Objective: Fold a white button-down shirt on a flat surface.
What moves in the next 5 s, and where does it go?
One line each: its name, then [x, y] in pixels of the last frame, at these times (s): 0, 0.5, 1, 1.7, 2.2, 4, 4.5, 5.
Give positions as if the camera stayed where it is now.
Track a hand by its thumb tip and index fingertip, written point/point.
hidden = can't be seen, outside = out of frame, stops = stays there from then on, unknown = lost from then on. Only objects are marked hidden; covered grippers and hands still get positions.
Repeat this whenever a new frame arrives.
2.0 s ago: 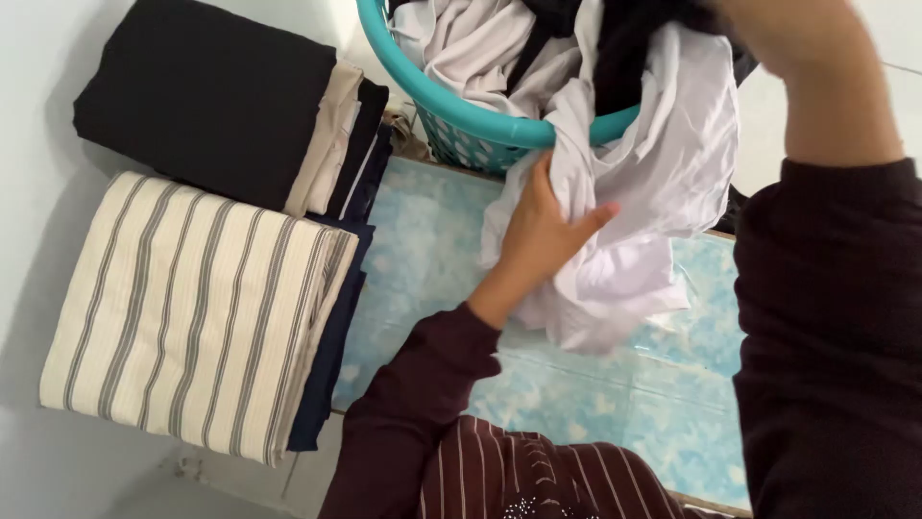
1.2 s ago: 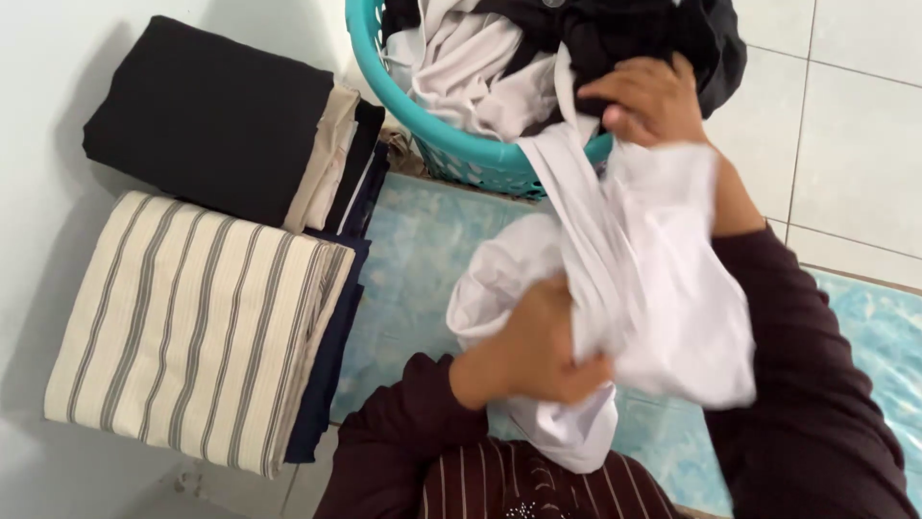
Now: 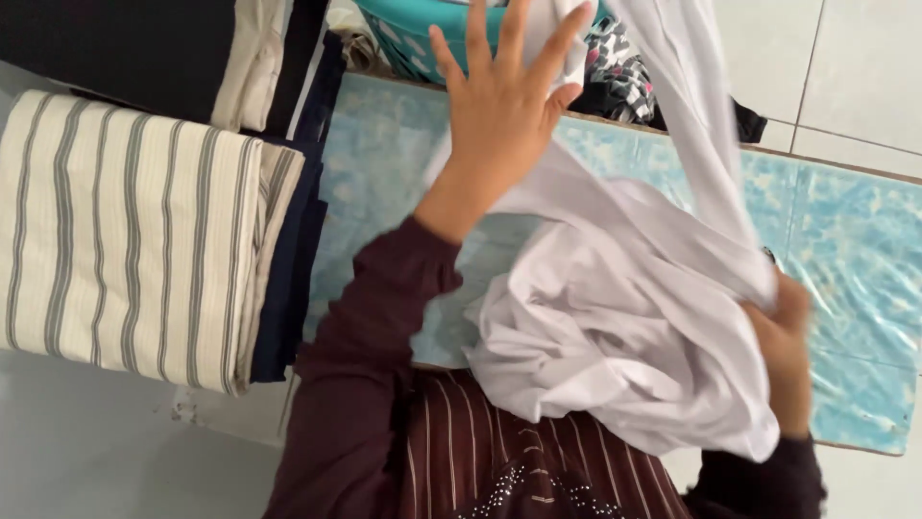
white button-down shirt: [634, 303] [785, 331] [703, 293] [715, 229] [662, 221] [707, 156] [652, 236] [576, 241]
off-white garment: [555, 36] [581, 80] [516, 41] hidden hidden hidden hidden hidden
left hand: [578, 77]/[582, 14] [544, 20]/[520, 17] [559, 118]/[572, 97] [564, 214]/[556, 206] [656, 188]/[623, 79] [568, 169]/[563, 170] [438, 257]/[452, 231] [369, 248]/[355, 211]
right hand: [713, 319]/[726, 294] [779, 340]/[799, 312] [765, 359]/[783, 323] [763, 291]/[794, 243] [882, 259]/[906, 237] unknown

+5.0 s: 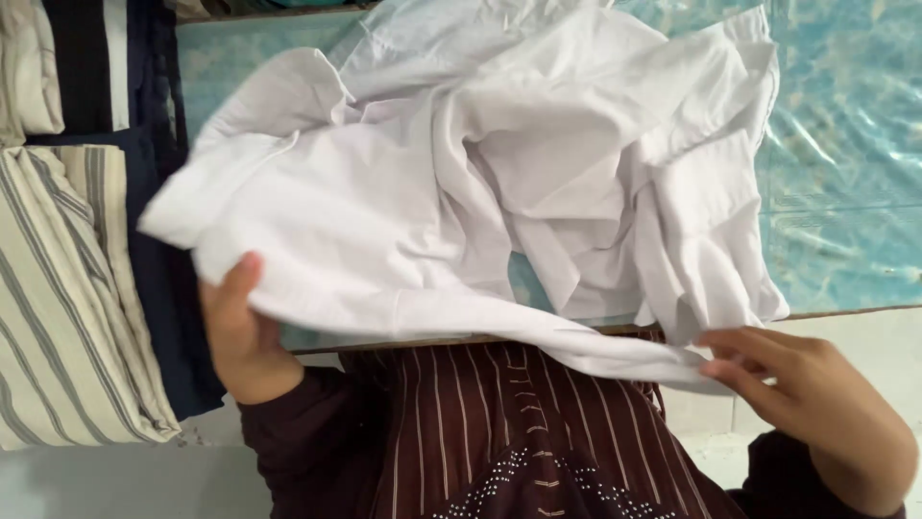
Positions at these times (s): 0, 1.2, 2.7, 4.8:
white button-down shirt: [504, 187] [507, 180] [504, 145] [581, 185]
left hand: [257, 272]/[229, 230] [297, 302]/[270, 234] [275, 242]/[261, 175] [513, 167]/[506, 159]
right hand: [713, 350]/[712, 332] [659, 280]/[693, 208] unknown

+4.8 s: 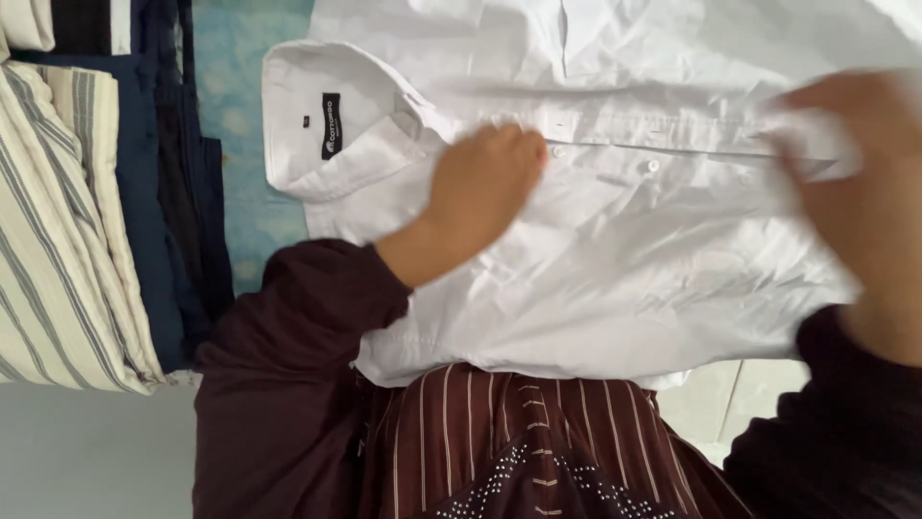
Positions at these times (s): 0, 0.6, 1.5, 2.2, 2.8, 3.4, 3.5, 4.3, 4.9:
white button-down shirt: [605, 180] [590, 198] [583, 191] [577, 188] stops
left hand: [535, 153]/[529, 143] [546, 167]/[538, 146] [546, 162]/[549, 153] [539, 145]/[499, 131] [542, 142]/[502, 132] [543, 147]/[508, 136] [547, 151]/[511, 138] [538, 147]/[509, 122] [534, 143]/[509, 115]
right hand: [712, 157]/[720, 123] [553, 146]/[551, 123] [566, 115]/[568, 115] [567, 133]/[557, 129] [569, 131]/[563, 132] [564, 133]/[560, 133] [558, 141]/[559, 135] [553, 147]/[552, 139] [552, 144]/[555, 145]

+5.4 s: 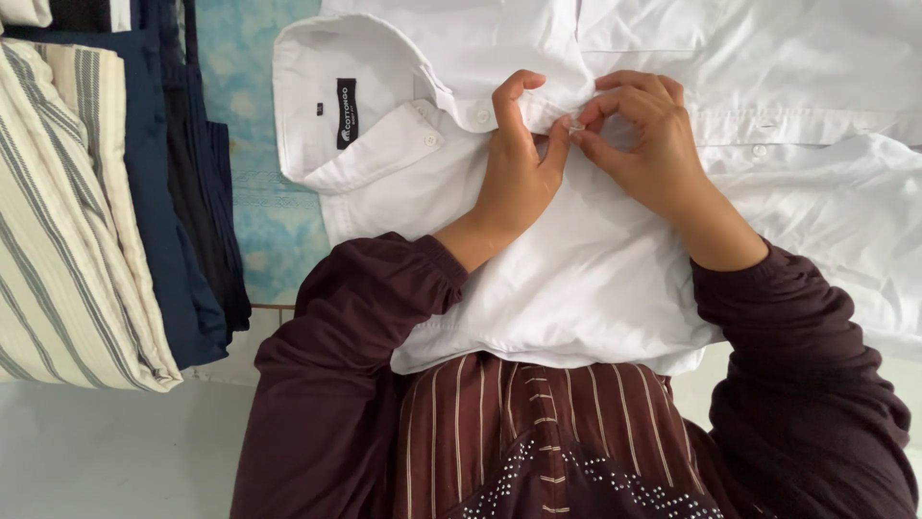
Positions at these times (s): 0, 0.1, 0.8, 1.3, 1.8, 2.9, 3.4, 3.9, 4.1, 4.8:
left hand: [566, 124]/[539, 79] [565, 124]/[535, 76] [566, 135]/[511, 63] [577, 131]/[532, 52] [586, 135]/[549, 70] [569, 134]/[545, 67] [558, 114]/[529, 54] [614, 216]/[650, 173] [610, 211]/[637, 166] [631, 141]/[627, 126]
right hand: [580, 136]/[589, 122] [579, 137]/[587, 119] [581, 118]/[588, 115] [590, 111]/[596, 113] [593, 113]/[602, 124] [583, 122]/[592, 113] [645, 142]/[645, 119] [666, 165]/[663, 134] [655, 144]/[660, 126] [661, 127]/[659, 118]

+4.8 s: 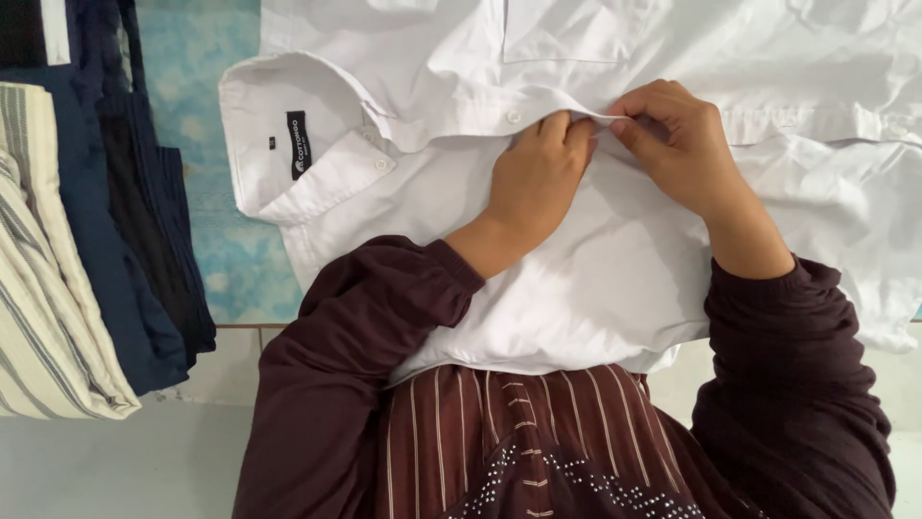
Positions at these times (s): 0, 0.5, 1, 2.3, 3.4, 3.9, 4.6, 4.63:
left hand: [587, 138]/[582, 123] [601, 137]/[587, 134] [588, 139]/[590, 133] [608, 131]/[600, 138] [617, 150]/[610, 135] [620, 129]/[620, 125] [621, 135]/[622, 146] [620, 135]/[622, 147]
right hand: [616, 121]/[614, 113] [633, 117]/[627, 117] [612, 138]/[629, 126] [617, 138]/[629, 126] [641, 134]/[649, 141] [645, 120]/[647, 126] [633, 135]/[631, 146] [632, 134]/[631, 145]

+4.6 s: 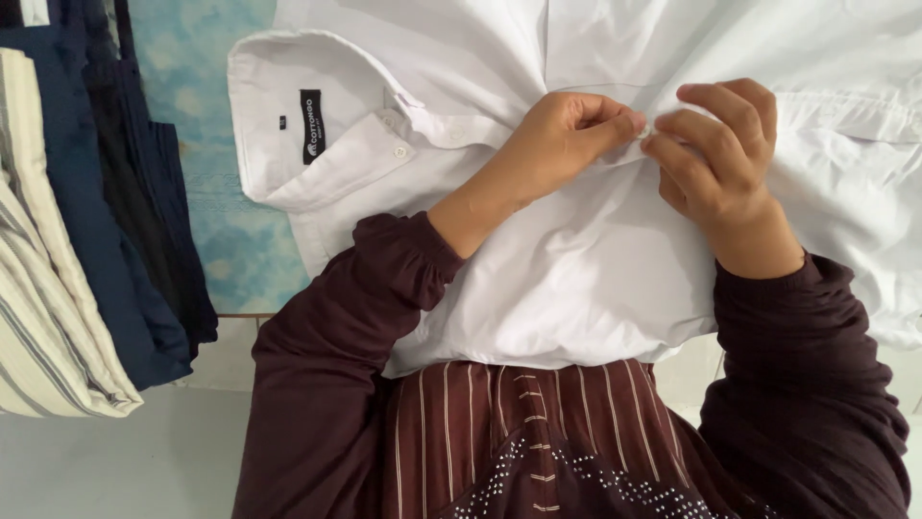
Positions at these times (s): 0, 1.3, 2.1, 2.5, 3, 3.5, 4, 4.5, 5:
white button-down shirt: [596, 176] [574, 177] [588, 167] [591, 163] [578, 151] [578, 151] [578, 153] [576, 157] [574, 160]
left hand: [639, 124]/[639, 136] [618, 171]/[642, 147] [607, 149]/[622, 117] [641, 129]/[632, 118] [632, 113]/[609, 107] [631, 121]/[603, 107] stops
right hand: [652, 123]/[651, 135] [650, 137]/[665, 115] [661, 107]/[666, 104] [688, 99]/[688, 91] [651, 112]/[652, 102] [649, 114]/[651, 103] [652, 117]/[647, 109] [645, 127]/[646, 116] [633, 119]/[653, 109]

